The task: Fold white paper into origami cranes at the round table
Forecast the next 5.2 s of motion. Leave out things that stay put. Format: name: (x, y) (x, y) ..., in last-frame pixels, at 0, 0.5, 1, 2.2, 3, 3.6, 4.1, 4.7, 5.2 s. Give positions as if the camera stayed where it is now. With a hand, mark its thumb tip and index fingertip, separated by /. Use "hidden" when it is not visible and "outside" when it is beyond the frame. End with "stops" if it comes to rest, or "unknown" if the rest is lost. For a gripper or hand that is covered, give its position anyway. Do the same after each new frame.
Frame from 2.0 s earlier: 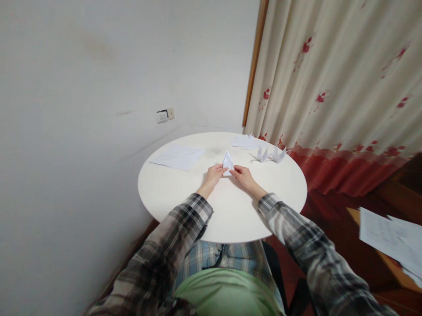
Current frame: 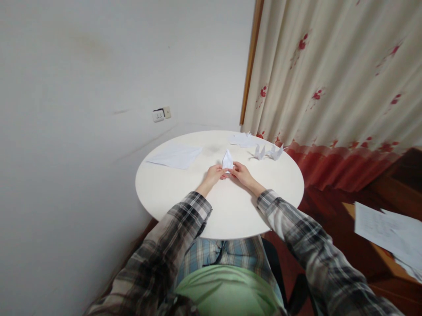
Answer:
white origami paper crane: (228, 161) (228, 158) (225, 166) (228, 178) (229, 163) (230, 167) (229, 168) stops
left hand: (231, 168)/(227, 171) (230, 167)/(225, 171) (222, 162)/(221, 166) (224, 163)/(224, 168) (225, 163)/(225, 162) (225, 166)/(225, 165) stops
right hand: (228, 169)/(228, 166) (229, 168)/(229, 168) (227, 173)/(229, 174) (226, 172)/(231, 178) (231, 166)/(234, 170) (234, 162)/(233, 161) (233, 165)/(233, 165) (233, 169)/(232, 169) (232, 167)/(233, 168)

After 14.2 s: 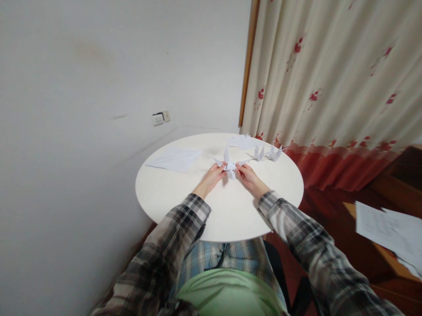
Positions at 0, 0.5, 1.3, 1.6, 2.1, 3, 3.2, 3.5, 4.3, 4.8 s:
left hand: (226, 166)/(226, 165) (224, 166)/(223, 166) (227, 168)/(224, 165) (226, 172)/(221, 171) (226, 171)/(222, 170) (230, 169)/(230, 170) (230, 169)/(229, 171) (231, 170)/(231, 172) (227, 168)/(228, 169) (226, 170)/(230, 168)
right hand: (235, 165)/(237, 165) (233, 166)/(235, 166) (238, 164)/(240, 165) (239, 169)/(243, 171) (240, 169)/(243, 170) (236, 164)/(238, 158) (241, 160)/(246, 155) (234, 167)/(233, 167) (234, 168)/(232, 168) (231, 170)/(229, 171)

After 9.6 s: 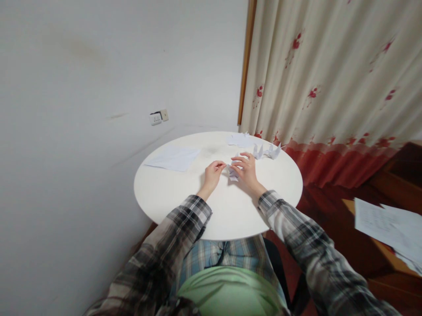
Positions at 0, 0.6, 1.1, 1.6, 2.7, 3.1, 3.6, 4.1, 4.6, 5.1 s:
white origami paper crane: (233, 173) (234, 175) (233, 175) (233, 173) (228, 169) (227, 168) (226, 168) (227, 165) stops
right hand: (231, 166)/(232, 167) (230, 168)/(230, 169) (230, 168)/(230, 169) (232, 167)/(230, 168) (240, 162)/(242, 153) (236, 167)/(236, 165) (236, 169)/(237, 170) (236, 166)/(236, 167) (234, 166)/(234, 167) (243, 160)/(237, 160)

